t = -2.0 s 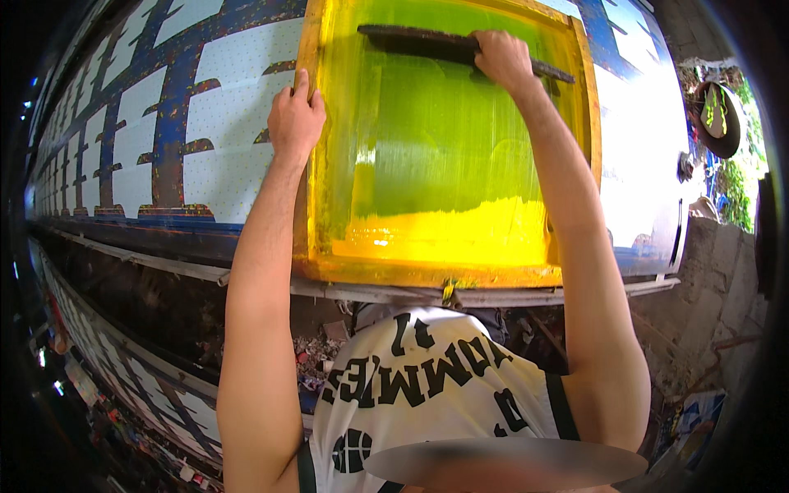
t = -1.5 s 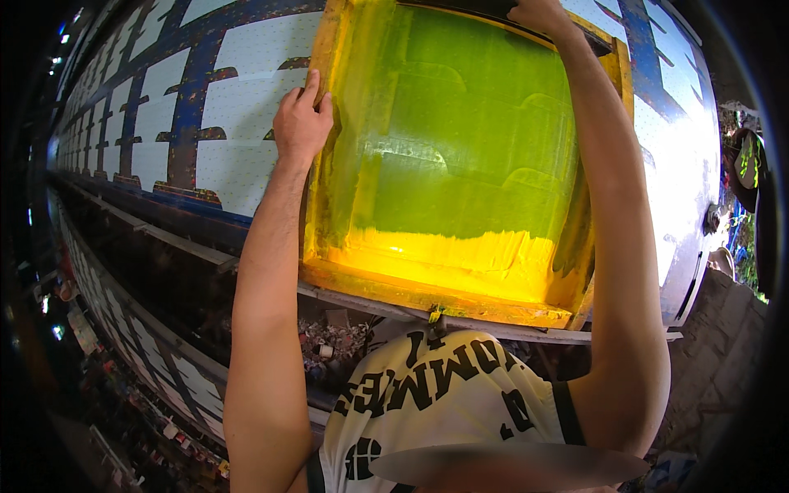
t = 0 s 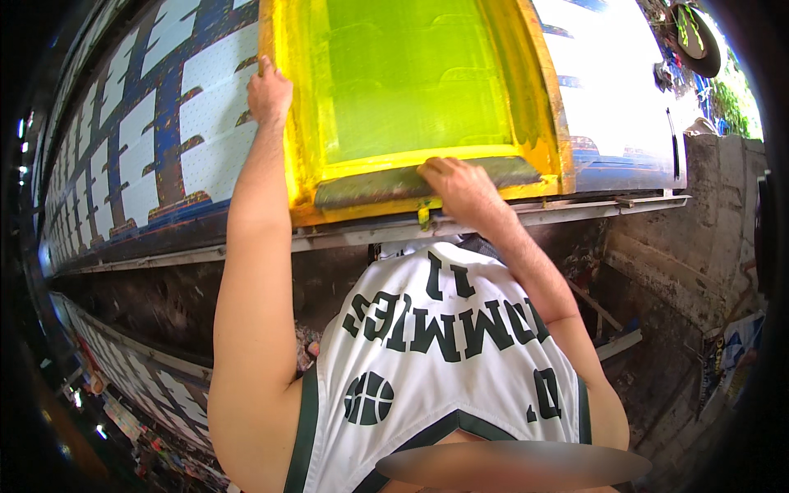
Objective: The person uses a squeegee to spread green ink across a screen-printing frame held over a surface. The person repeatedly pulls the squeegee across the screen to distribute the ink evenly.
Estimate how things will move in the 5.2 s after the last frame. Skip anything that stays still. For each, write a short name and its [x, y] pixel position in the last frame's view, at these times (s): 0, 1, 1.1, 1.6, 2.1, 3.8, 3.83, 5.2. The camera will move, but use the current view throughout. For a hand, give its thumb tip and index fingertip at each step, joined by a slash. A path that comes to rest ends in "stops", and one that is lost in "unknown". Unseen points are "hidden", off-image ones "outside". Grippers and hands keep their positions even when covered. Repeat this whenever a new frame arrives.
yellow wooden screen-printing frame with green mesh: [413, 74] [413, 64] [420, 65] [534, 65] [589, 81] [580, 90] [580, 90] [572, 89]
dark wooden squeegee: [425, 182] [441, 187] [441, 187] [441, 187] [441, 187] [612, 162] [612, 162] [557, 12]
left hand: [279, 72]/[264, 60] [262, 83]/[247, 71] [259, 82]/[246, 69] [363, 33]/[344, 17] [457, 39]/[438, 18] [488, 42]/[467, 24] [488, 42]/[467, 24] [482, 50]/[466, 31]
right hand: [445, 195]/[427, 172] [543, 142]/[557, 110] [546, 140]/[561, 107] [629, 138]/[632, 114] [654, 149]/[656, 126] [625, 170]/[615, 153] [626, 169]/[615, 152] [566, 16]/[562, 10]

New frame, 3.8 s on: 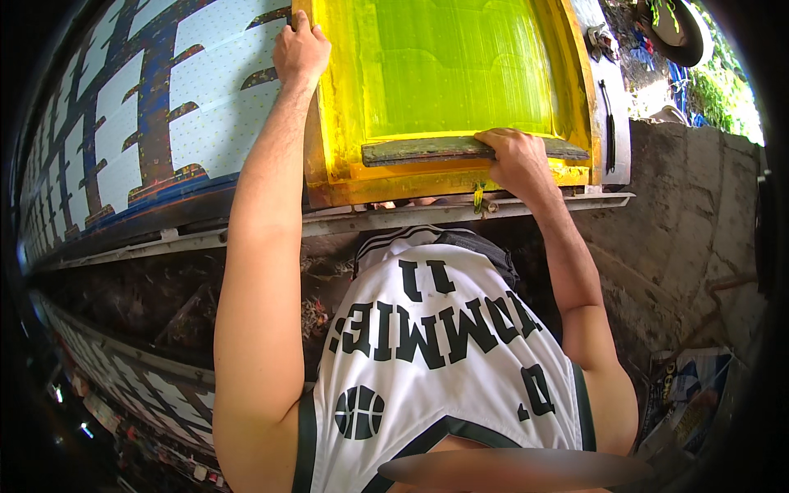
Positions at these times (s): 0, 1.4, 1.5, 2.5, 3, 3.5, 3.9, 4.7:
dark wooden squeegee: [472, 150] outside outside [469, 108] [478, 140] [471, 170] stops
left hand: [316, 28]/[298, 13] [306, 39]/[290, 23] [307, 39]/[291, 24] [310, 32]/[295, 18] [314, 28]/[296, 12] [305, 33]/[288, 18] [296, 37]/[278, 22] [297, 43]/[278, 28]
right hand: [501, 159]/[482, 137] outside outside [490, 109]/[475, 95] [497, 150]/[482, 135] [498, 188]/[490, 155] [586, 148]/[596, 135] [571, 145]/[577, 121]

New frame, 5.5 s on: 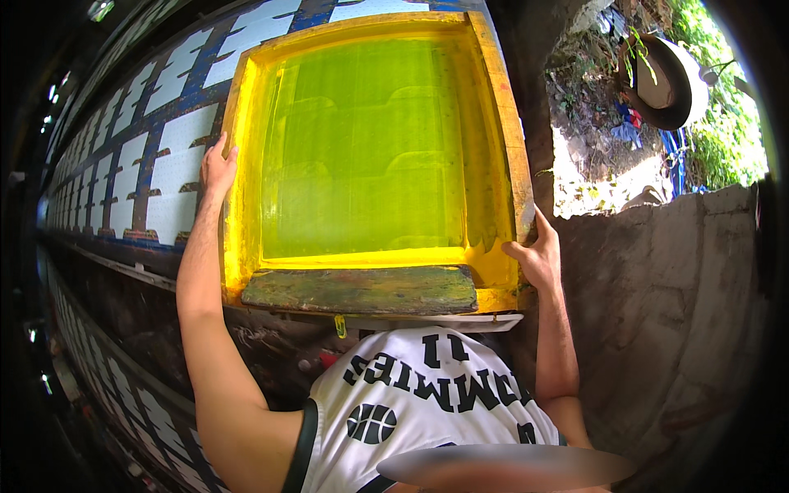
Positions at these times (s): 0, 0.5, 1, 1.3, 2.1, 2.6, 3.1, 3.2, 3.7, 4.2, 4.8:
yellow wooden screen-printing frame with green mesh: [367, 160] [320, 235] [308, 288] [327, 233] [408, 5] outside outside outside outside outside [385, 3]
left hand: [234, 149]/[224, 131] [202, 305]/[182, 294] [245, 406]/[226, 404] [271, 419]/[250, 421] [278, 81]/[258, 73] outside outside outside [391, 20]/[373, 26] [512, 63]/[522, 73] [505, 37]/[520, 44]
right hand: [508, 245]/[520, 201] [495, 242]/[489, 188] [454, 210]/[427, 163] [460, 133]/[420, 99] outside outside outside outside outside outside [294, 1]/[270, 14]

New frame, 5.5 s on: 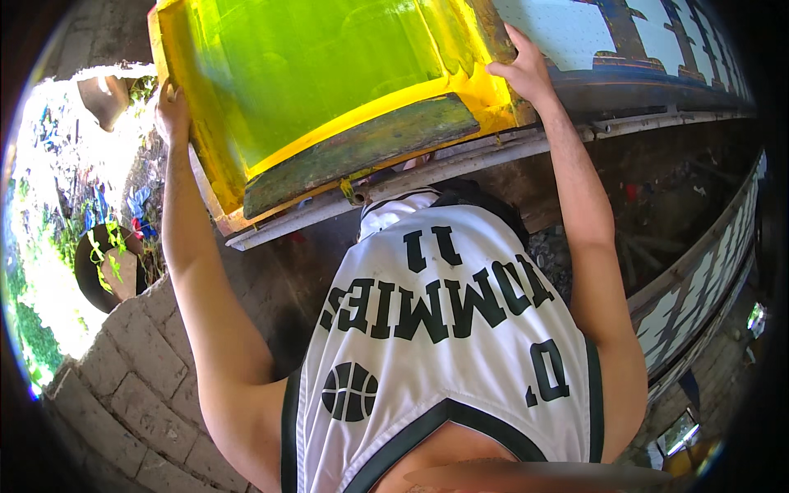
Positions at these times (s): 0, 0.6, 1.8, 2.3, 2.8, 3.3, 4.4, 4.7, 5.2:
yellow wooden screen-printing frame with green mesh: [335, 55] [334, 55] [320, 59] [307, 49] [309, 47] [314, 43] [320, 58] [318, 50] [332, 42]
dark wooden squeegee: [360, 149] [360, 149] [367, 127] [322, 20] outside outside [364, 119] [362, 110] [360, 151]
left hand: [183, 87]/[171, 79] [192, 92]/[179, 82] [199, 82]/[185, 72] [201, 91]/[187, 80] [196, 99]/[183, 88] [193, 100]/[181, 88] [200, 84]/[187, 73] [201, 83]/[187, 72] [197, 88]/[185, 78]
right hand: [488, 62]/[504, 21] [417, 99]/[424, 67] [381, 130]/[352, 115] [329, 16]/[312, 11] outside outside [369, 122]/[347, 111] [375, 116]/[351, 106] [361, 179]/[348, 143]

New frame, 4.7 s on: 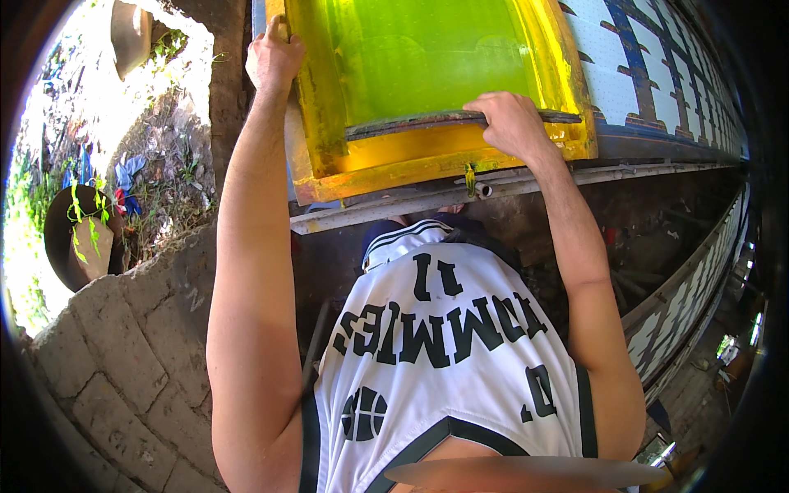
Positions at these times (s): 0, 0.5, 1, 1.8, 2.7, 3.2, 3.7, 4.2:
yellow wooden screen-printing frame with green mesh: [432, 52] [429, 50] [447, 44] [451, 38] [593, 58] [598, 62] [591, 66] [570, 68]
dark wooden squeegee: [461, 120] [458, 155] [597, 150] [597, 150] [597, 150] [597, 150] [597, 150] [600, 143]
left hand: [296, 34]/[280, 18] [283, 39]/[269, 25] [269, 47]/[254, 33] [261, 55]/[246, 41] [473, 10]/outside [479, 13]/outside [480, 17]/outside [494, 12]/outside
right hand: [498, 126]/[471, 111] [477, 178]/[470, 143] [569, 112]/[579, 98] [574, 111]/[579, 82] [648, 123]/[649, 104] [649, 124]/[649, 108] [643, 119]/[648, 103] [632, 150]/[624, 134]

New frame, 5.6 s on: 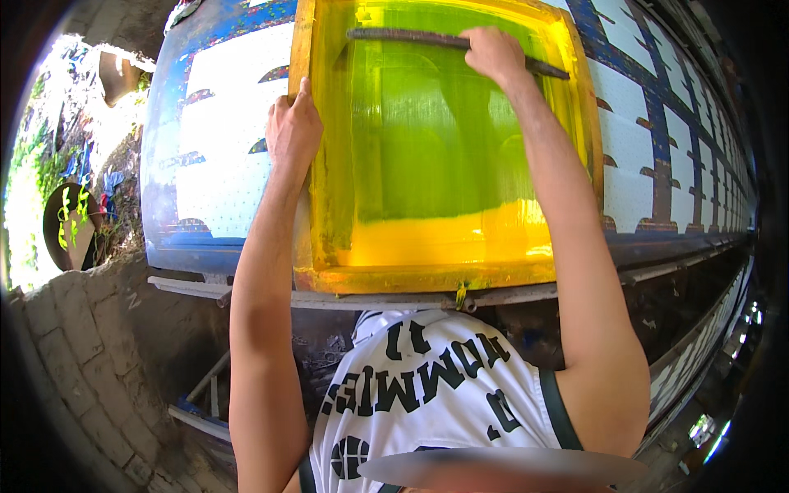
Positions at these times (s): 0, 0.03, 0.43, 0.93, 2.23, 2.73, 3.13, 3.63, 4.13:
yellow wooden screen-printing frame with green mesh: [446, 138] [446, 138] [445, 137] [446, 144] [450, 132] [470, 140] [472, 138] [540, 138] [615, 161]
dark wooden squeegee: [459, 43] [457, 35] [461, 4] [456, 47] [440, 232] [426, 252] stops
left hand: [309, 101]/[306, 81] [308, 101]/[306, 81] [302, 104]/[301, 86] [303, 99]/[301, 79] [304, 93]/[293, 70] [296, 98]/[287, 76] [291, 103]/[280, 82] [334, 76]/[328, 50] [505, 100]/[498, 71]
right hand: [477, 58]/[461, 43] [473, 44]/[459, 30] [477, 2]/outside [481, 58]/[483, 54] [492, 283]/[481, 254] [574, 203]/[592, 181] [576, 209]/[590, 182] [626, 208]/[635, 183] [659, 213]/[664, 196]

